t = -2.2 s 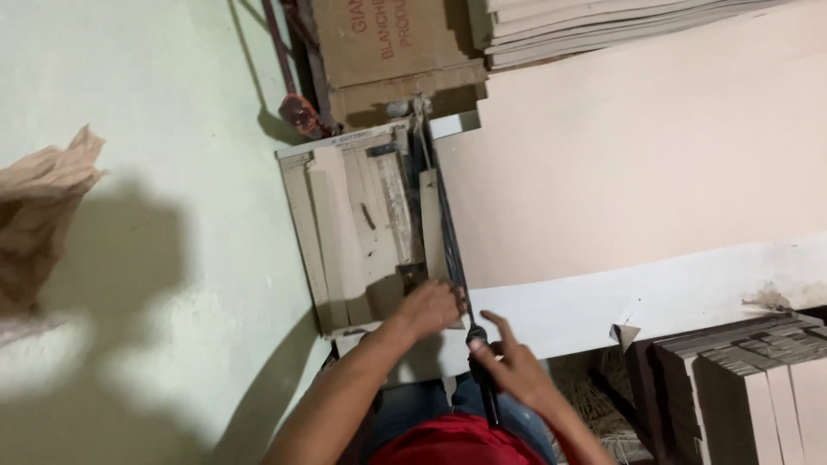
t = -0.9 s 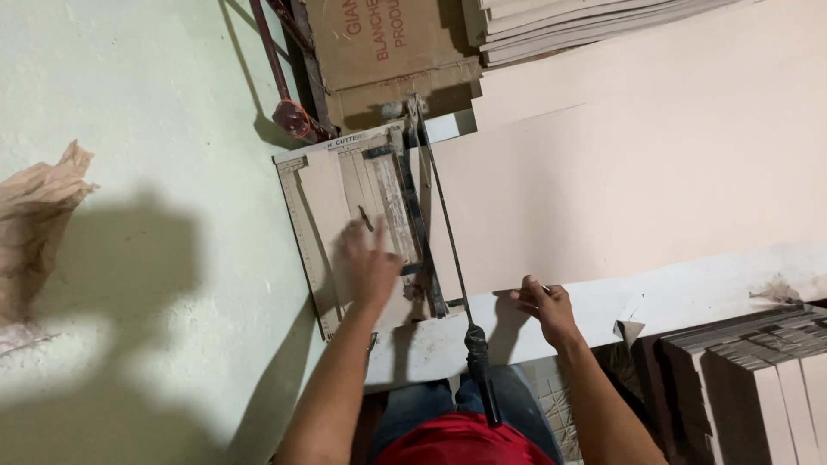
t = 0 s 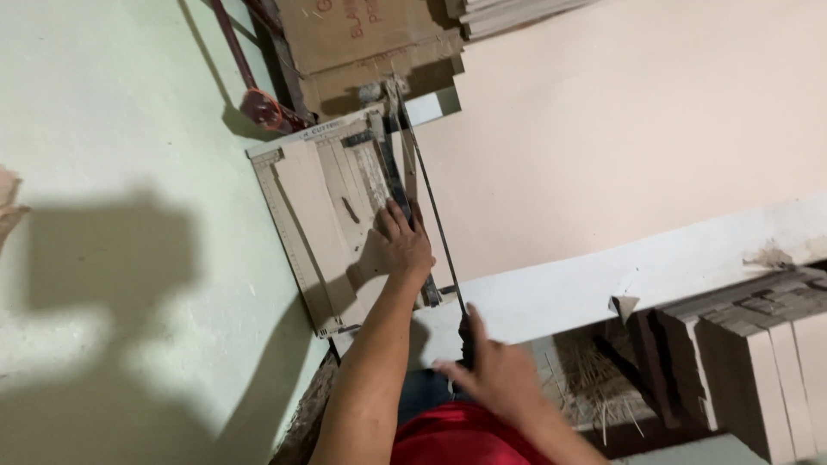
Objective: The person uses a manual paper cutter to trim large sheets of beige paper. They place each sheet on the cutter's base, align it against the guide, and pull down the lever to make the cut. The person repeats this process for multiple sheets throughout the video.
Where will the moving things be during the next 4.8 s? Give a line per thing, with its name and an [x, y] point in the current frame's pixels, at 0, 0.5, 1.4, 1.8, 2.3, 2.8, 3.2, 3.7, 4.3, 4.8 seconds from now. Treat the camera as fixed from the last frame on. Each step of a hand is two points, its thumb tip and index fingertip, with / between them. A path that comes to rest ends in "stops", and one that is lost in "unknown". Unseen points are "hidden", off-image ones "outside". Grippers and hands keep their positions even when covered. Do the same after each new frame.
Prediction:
large beige paper sheet: [614, 168] [620, 167] [637, 180] [624, 166] [615, 168] [626, 163] [626, 163] [609, 166] [605, 168] [615, 170]
beige paper strip: hidden [427, 213] [328, 224] [329, 231] [329, 231] [329, 231] hidden hidden hidden hidden
beige paper strip: hidden hidden hidden hidden hidden [424, 211] [327, 224] [317, 217] hidden hidden
left hand: [436, 265]/[412, 206] [436, 264]/[424, 202] [369, 298]/[366, 273] [436, 256]/[417, 205] [434, 262]/[414, 206] [446, 259]/[447, 246] [376, 308]/[377, 306] [344, 259]/[307, 225] [437, 267]/[416, 207] [437, 269]/[417, 207]
right hand: [451, 351]/[474, 301] [456, 356]/[476, 305] [548, 270]/[551, 281] [527, 253]/[522, 266] [451, 350]/[471, 303] [460, 350]/[476, 303] [552, 248]/[562, 260] [523, 261]/[519, 269] [489, 295]/[497, 292] [462, 344]/[477, 302]

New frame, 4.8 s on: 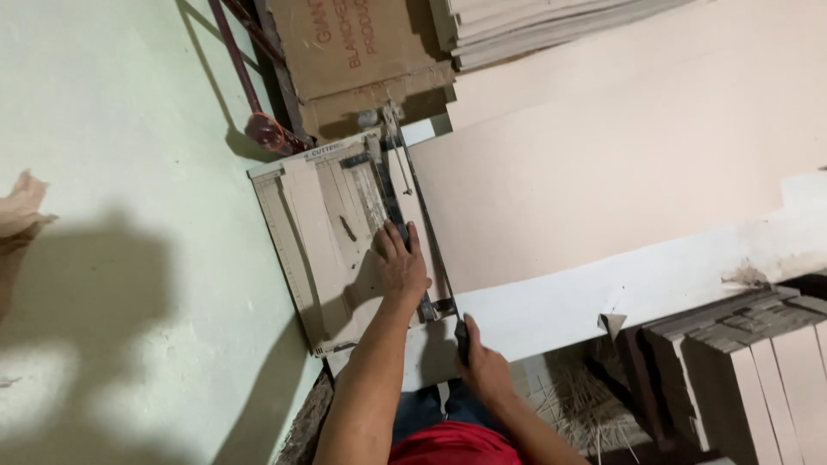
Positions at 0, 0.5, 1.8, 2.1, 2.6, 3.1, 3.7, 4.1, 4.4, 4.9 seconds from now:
large beige paper sheet: [597, 186] [597, 186] [578, 188] [575, 188] [588, 186] [590, 188] [564, 185] [568, 187] stops
beige paper strip: [419, 222] [370, 238] [317, 233] hidden hidden hidden hidden hidden hidden hidden
beige paper strip: hidden hidden hidden hidden [417, 216] [321, 228] [314, 230] [314, 230] hidden hidden
left hand: [429, 282]/[410, 221] [406, 319]/[407, 325] [429, 279]/[412, 225] [425, 279]/[406, 223] [433, 284]/[426, 240] [354, 308]/[357, 307] [432, 275]/[407, 229] [417, 274]/[408, 220] [421, 273]/[409, 220] [431, 279]/[433, 239]
right hand: [454, 356]/[468, 314] [533, 272]/[542, 276] [507, 275]/[505, 291] [443, 376]/[464, 317] [450, 375]/[474, 317] [547, 254]/[548, 266] [504, 270]/[500, 285] [449, 358]/[463, 315] [456, 349]/[464, 312] [447, 356]/[466, 314]

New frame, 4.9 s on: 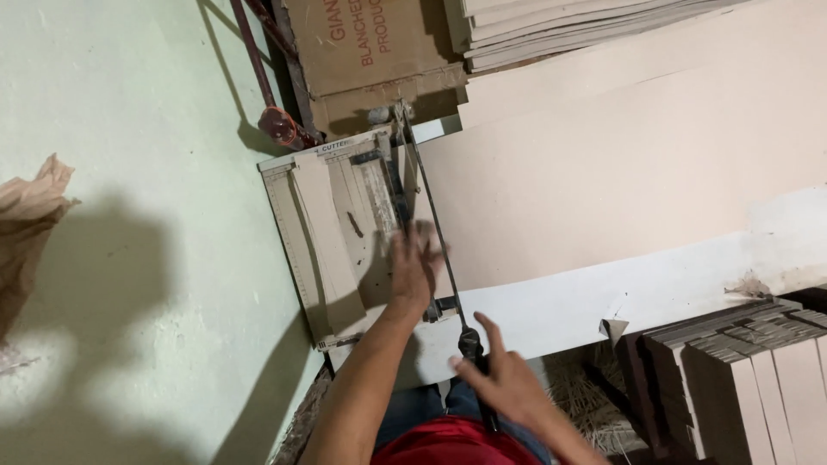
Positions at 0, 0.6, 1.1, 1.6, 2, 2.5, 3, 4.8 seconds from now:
large beige paper sheet: [581, 189] [581, 189] [591, 209] [561, 212] [560, 208] [571, 208] stops
beige paper strip: [426, 220] [327, 230] [318, 230] hidden hidden hidden hidden hidden
beige paper strip: hidden hidden hidden hidden hidden [425, 227] [325, 226] hidden
left hand: [439, 282]/[442, 243] [366, 313]/[370, 313] [365, 299]/[367, 292] [436, 280]/[416, 234] [421, 279]/[413, 224] [435, 279]/[430, 231] [350, 308]/[352, 311] [415, 319]/[413, 320]
right hand: [453, 359]/[473, 318] [454, 328]/[452, 300] [554, 284]/[559, 297] [510, 288]/[506, 300] [433, 373]/[463, 322] [442, 369]/[469, 324] [541, 276]/[551, 287] [508, 306]/[507, 314]

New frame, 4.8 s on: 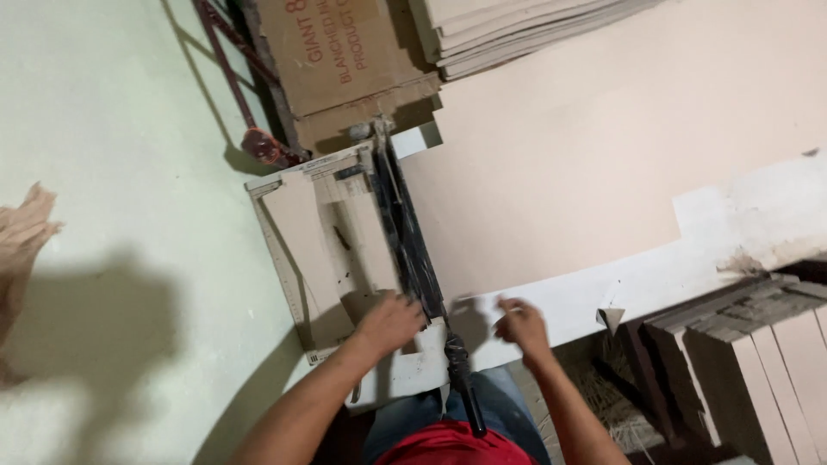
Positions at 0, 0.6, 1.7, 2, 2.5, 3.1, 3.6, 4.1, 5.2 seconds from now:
large beige paper sheet: [540, 198] [520, 206] [529, 203] [529, 203] [532, 217] [517, 203] [523, 202] [523, 202] [648, 284]
beige paper strip: [371, 245] [303, 240] hidden hidden hidden hidden hidden hidden hidden
beige paper strip: hidden hidden [411, 231] [399, 242] [310, 235] hidden hidden hidden hidden
beige paper strip: hidden hidden hidden hidden hidden hidden [414, 228] [355, 242] [313, 236]
left hand: [410, 321]/[408, 322] [398, 283]/[392, 247] [420, 291]/[420, 238] [419, 314]/[427, 314] [355, 313]/[366, 297] [421, 283]/[401, 233] [424, 285]/[407, 230] [390, 321]/[396, 321] [341, 286]/[295, 266]
right hand: [498, 299]/[499, 307] [499, 286]/[496, 300] [437, 363]/[457, 327] [499, 303]/[497, 308] [528, 291]/[529, 301] [455, 334]/[467, 309] [443, 362]/[460, 322] [497, 342]/[493, 325] [809, 198]/[804, 196]

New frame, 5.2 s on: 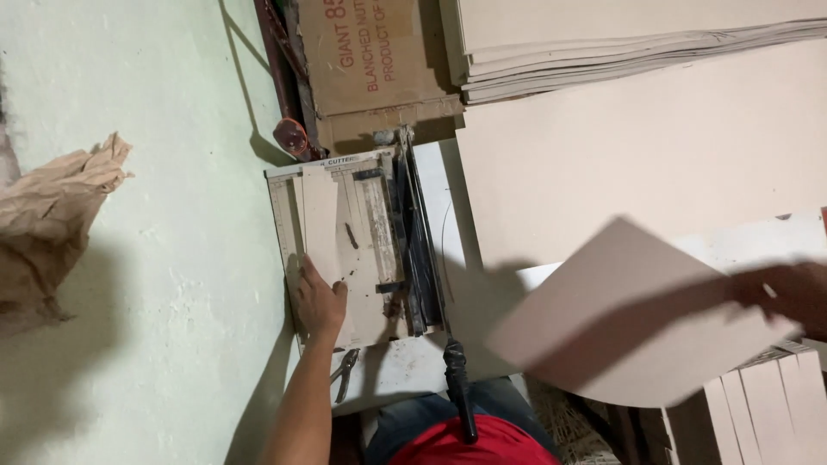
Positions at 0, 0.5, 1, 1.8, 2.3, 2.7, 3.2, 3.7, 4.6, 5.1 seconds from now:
large beige paper sheet: [633, 314] [584, 215] [540, 250] [511, 222] [515, 224] [514, 223] [520, 222] [522, 231] [506, 224] [512, 222]
beige paper strip: hidden hidden hidden hidden hidden hidden [418, 240] [320, 231] [322, 232] hidden
left hand: [344, 282]/[301, 257] [349, 311]/[314, 285] [379, 306]/[360, 272] [416, 278]/[415, 238] [417, 283]/[408, 231] [403, 279]/[408, 229] [445, 278]/[429, 280] [337, 297]/[347, 293] [422, 293]/[411, 236] [424, 293]/[412, 236]
right hand: [782, 251]/[777, 250] [609, 269]/[637, 263] [505, 325]/[515, 339] [466, 296]/[461, 308] [458, 317]/[462, 332] [437, 370]/[448, 336] [451, 359]/[462, 323] [523, 293]/[523, 308] [428, 383]/[454, 334] [444, 365]/[454, 327]

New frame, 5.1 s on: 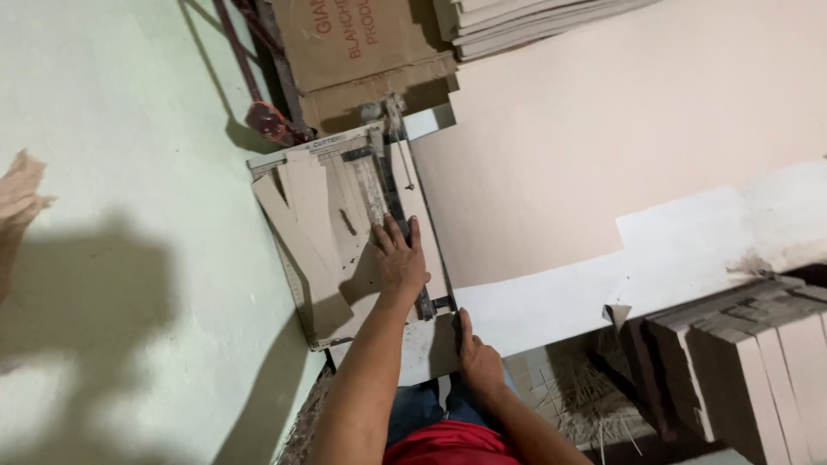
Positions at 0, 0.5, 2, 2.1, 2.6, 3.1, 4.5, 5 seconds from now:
paper cutter lever with black handle: [455, 307] [459, 325] [459, 325] [458, 320] [457, 314] [457, 319] [454, 306] [458, 322]
large beige paper sheet: [517, 194] [517, 194] [502, 202] stops
beige paper strip: [421, 217] [410, 233] hidden hidden hidden hidden hidden hidden
beige paper strip: hidden hidden hidden hidden [422, 217] [325, 220] [311, 225] hidden
beige paper strip: hidden hidden hidden hidden hidden hidden [417, 214] [390, 226]
left hand: [430, 277]/[412, 218] [423, 313]/[433, 307] [424, 272]/[404, 221] [423, 273]/[404, 214] [427, 273]/[415, 217] [356, 298]/[349, 304] [425, 270]/[407, 212] [410, 307]/[410, 316]
right hand: [458, 349]/[465, 310] [480, 359]/[475, 320] [476, 304]/[480, 303] [448, 343]/[467, 300] [451, 362]/[469, 314] [525, 264]/[537, 275] [453, 352]/[464, 310] [501, 304]/[494, 308]

